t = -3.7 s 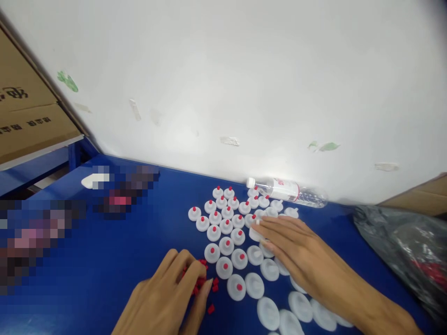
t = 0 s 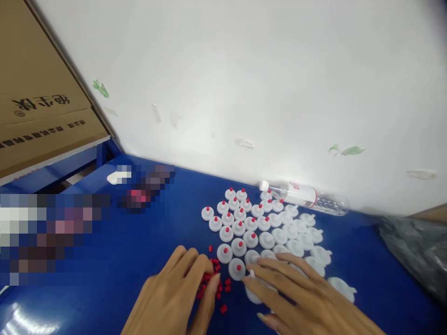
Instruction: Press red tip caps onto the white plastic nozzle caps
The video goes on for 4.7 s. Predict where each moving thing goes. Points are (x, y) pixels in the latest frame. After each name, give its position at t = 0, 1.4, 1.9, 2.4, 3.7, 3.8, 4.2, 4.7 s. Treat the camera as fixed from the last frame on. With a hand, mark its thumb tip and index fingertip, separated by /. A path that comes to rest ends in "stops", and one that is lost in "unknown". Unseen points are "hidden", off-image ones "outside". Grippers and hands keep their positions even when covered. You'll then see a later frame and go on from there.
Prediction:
white plastic nozzle cap: (237, 269) (233, 281) (252, 278) (276, 274) (240, 269) (240, 268) (239, 266) (236, 269)
left hand: (206, 271)/(210, 278) (213, 286)/(232, 284) unknown
right hand: (267, 306)/(247, 282) (267, 331)/(269, 318) unknown

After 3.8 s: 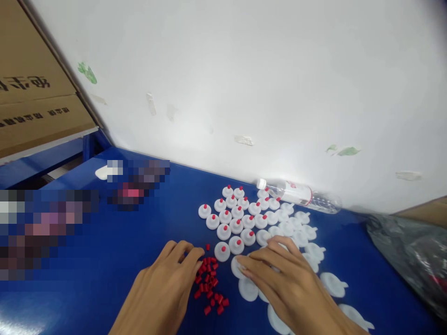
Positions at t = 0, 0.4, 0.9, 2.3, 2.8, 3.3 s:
white plastic nozzle cap: (248, 236) (248, 236) (248, 236) hidden (241, 311) (268, 248)
left hand: (181, 263)/(200, 259) (192, 259)/(205, 259) (193, 255)/(197, 233) unknown
right hand: (251, 265)/(238, 262) (249, 267)/(236, 266) (259, 251)/(246, 235) unknown

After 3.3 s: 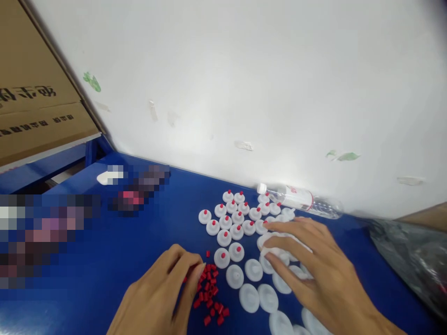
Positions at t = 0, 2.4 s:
white plastic nozzle cap: (270, 256) (252, 246)
left hand: (190, 263)/(201, 270) (180, 264)/(196, 256)
right hand: (276, 248)/(269, 247) (270, 242)/(258, 223)

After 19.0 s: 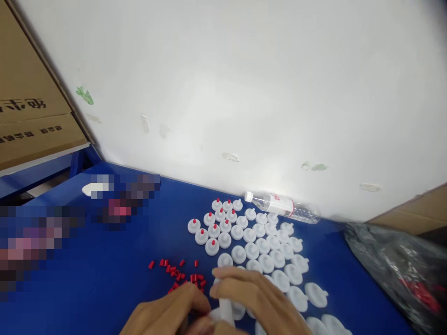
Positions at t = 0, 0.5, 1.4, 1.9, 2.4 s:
white plastic nozzle cap: hidden hidden (214, 261) (208, 267) (204, 267)

